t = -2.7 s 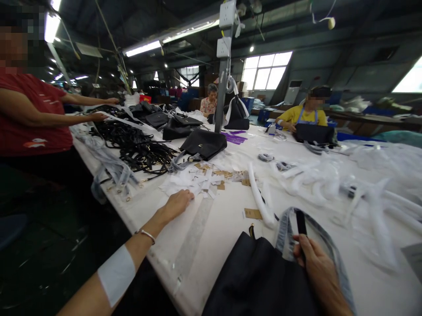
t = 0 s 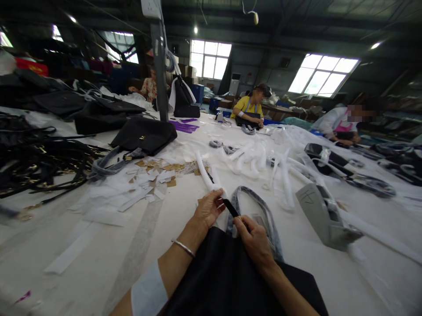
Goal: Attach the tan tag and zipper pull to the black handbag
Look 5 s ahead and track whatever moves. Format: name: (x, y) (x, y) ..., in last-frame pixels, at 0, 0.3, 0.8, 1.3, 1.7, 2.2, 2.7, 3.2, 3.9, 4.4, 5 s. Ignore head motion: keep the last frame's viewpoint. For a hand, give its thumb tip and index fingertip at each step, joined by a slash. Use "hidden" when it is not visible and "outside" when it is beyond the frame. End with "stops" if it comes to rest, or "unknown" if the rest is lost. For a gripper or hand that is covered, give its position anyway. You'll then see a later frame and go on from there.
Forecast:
black handbag: (234, 276) (235, 276) (234, 276) (236, 276) (235, 277) (235, 278) (237, 279) (237, 280) (237, 276) (238, 266) (240, 267)
translucent white strap sleeve: (214, 191) (213, 187) (212, 186) (216, 188) (232, 199) (229, 197) (231, 199) (231, 199) (231, 199) (230, 201) (246, 192)
left hand: (222, 190)/(219, 192) (220, 188)/(217, 191) (219, 190)/(216, 192) (222, 191)/(218, 194) (236, 201)/(233, 204) (236, 200)/(234, 202) (239, 208)/(237, 210) (238, 207)/(236, 210) (239, 212)/(237, 212) (242, 218)/(241, 219) (257, 222)/(254, 220)
right hand: (236, 218)/(236, 229) (238, 216)/(237, 227) (237, 217)/(236, 227) (237, 217)/(239, 230) (239, 217)/(239, 228) (240, 216)/(237, 215) (241, 215)/(238, 214) (241, 216)/(239, 206) (240, 218)/(240, 213) (246, 226)/(243, 217) (258, 238)/(252, 220)

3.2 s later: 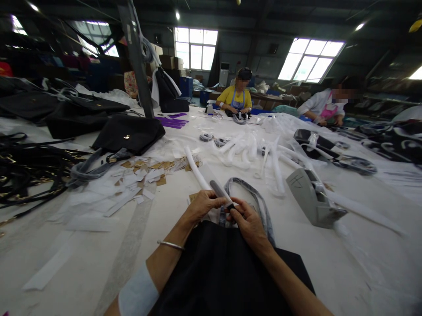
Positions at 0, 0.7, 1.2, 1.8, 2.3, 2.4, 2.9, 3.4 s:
black handbag: (229, 270) (229, 267) (230, 257) (232, 258) (242, 264) (242, 269) (242, 297) (243, 301)
translucent white strap sleeve: (220, 192) (221, 192) (220, 195) (234, 184) (253, 214) (256, 209) (260, 213) (263, 213)
left hand: (228, 199)/(227, 203) (229, 204)/(228, 205) (232, 210)/(233, 210) (247, 213)/(244, 211) (253, 228)/(255, 226) (253, 230)/(256, 228) (253, 236)/(247, 235) (254, 245)/(248, 227)
right hand: (231, 208)/(229, 199) (231, 210)/(231, 205) (237, 217)/(234, 208) (248, 227)/(243, 210) (256, 222)/(251, 209) (260, 202)/(254, 203) (274, 161)/(265, 168) (274, 168)/(266, 169)

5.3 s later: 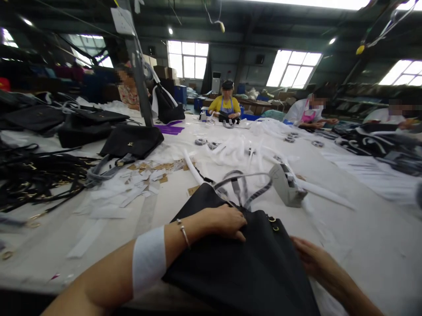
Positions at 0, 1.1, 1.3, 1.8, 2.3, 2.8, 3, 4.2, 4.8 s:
translucent white strap sleeve: (235, 187) (234, 182) hidden hidden hidden (226, 190) (228, 187) (226, 202) (228, 207)
left hand: (247, 243)/(248, 231) (228, 238)/(236, 226) (229, 238)/(236, 229) (228, 239)/(235, 229) (228, 238)/(235, 227) (228, 234)/(232, 221) (229, 224)/(231, 206) (229, 214)/(230, 196) (231, 210)/(229, 203)
right hand: (292, 235)/(288, 236) (237, 195)/(235, 192) (264, 217)/(257, 212) (225, 210)/(218, 199) (222, 195)/(223, 195) (225, 192)/(230, 191) (231, 192)/(236, 188) (231, 215)/(229, 216) (233, 212)/(229, 212)

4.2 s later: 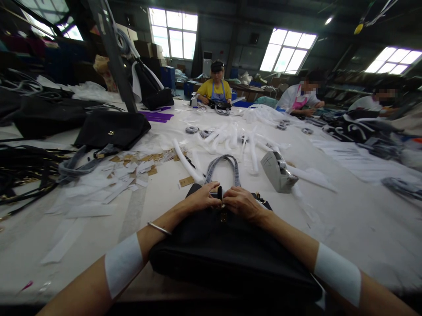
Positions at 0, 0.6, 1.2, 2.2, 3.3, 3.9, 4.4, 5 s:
black handbag: (228, 241) (228, 243) (227, 243) (228, 240) (210, 259) (205, 236) stops
translucent white strap sleeve: (220, 192) (222, 198) (225, 197) (181, 182) stops
white foam tube: (185, 162) (185, 162) (185, 162) (185, 162) (185, 162) (185, 162) (158, 156) (153, 152)
tan tag: (186, 181) (186, 181) (186, 181) (186, 181) hidden hidden (181, 156) (179, 156)
left hand: (223, 204)/(223, 186) (225, 200)/(223, 193) (226, 219)/(226, 217) (169, 233)/(178, 224) (167, 225)/(175, 212) (176, 197)/(179, 200) (180, 162)/(182, 159) (188, 190)/(186, 195)
right hand: (224, 204)/(222, 205) (227, 201)/(222, 201) (229, 197)/(222, 196) (227, 282)/(223, 275) (289, 309)/(278, 311) (234, 266)/(230, 258) unknown

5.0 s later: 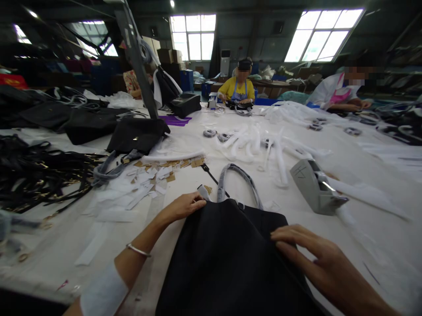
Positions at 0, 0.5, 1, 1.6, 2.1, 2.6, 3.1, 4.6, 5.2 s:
black handbag: (228, 262) (233, 253) (231, 248) (214, 253) (214, 251) (229, 258) (233, 264) (246, 263) (243, 252)
translucent white strap sleeve: (203, 193) (216, 194) (200, 202) (225, 217) (222, 204) hidden hidden (241, 196) hidden
tan tag: (208, 189) (208, 189) (208, 189) (208, 189) (189, 181) (178, 175) stops
left hand: (206, 203)/(204, 206) (216, 215)/(213, 213) (211, 219)/(208, 224) (185, 194)/(194, 193) (202, 187)/(203, 180) (213, 215)/(218, 208) (211, 201)/(214, 195) (220, 200)/(217, 201) (247, 193)/(244, 189)
right hand: (276, 245)/(269, 240) (229, 197)/(229, 198) (223, 195)/(222, 191) (237, 232)/(233, 230) (224, 212)/(231, 222) (232, 213)/(233, 214) (225, 191)/(225, 197) (260, 198)/(264, 204) (258, 195)/(262, 199)

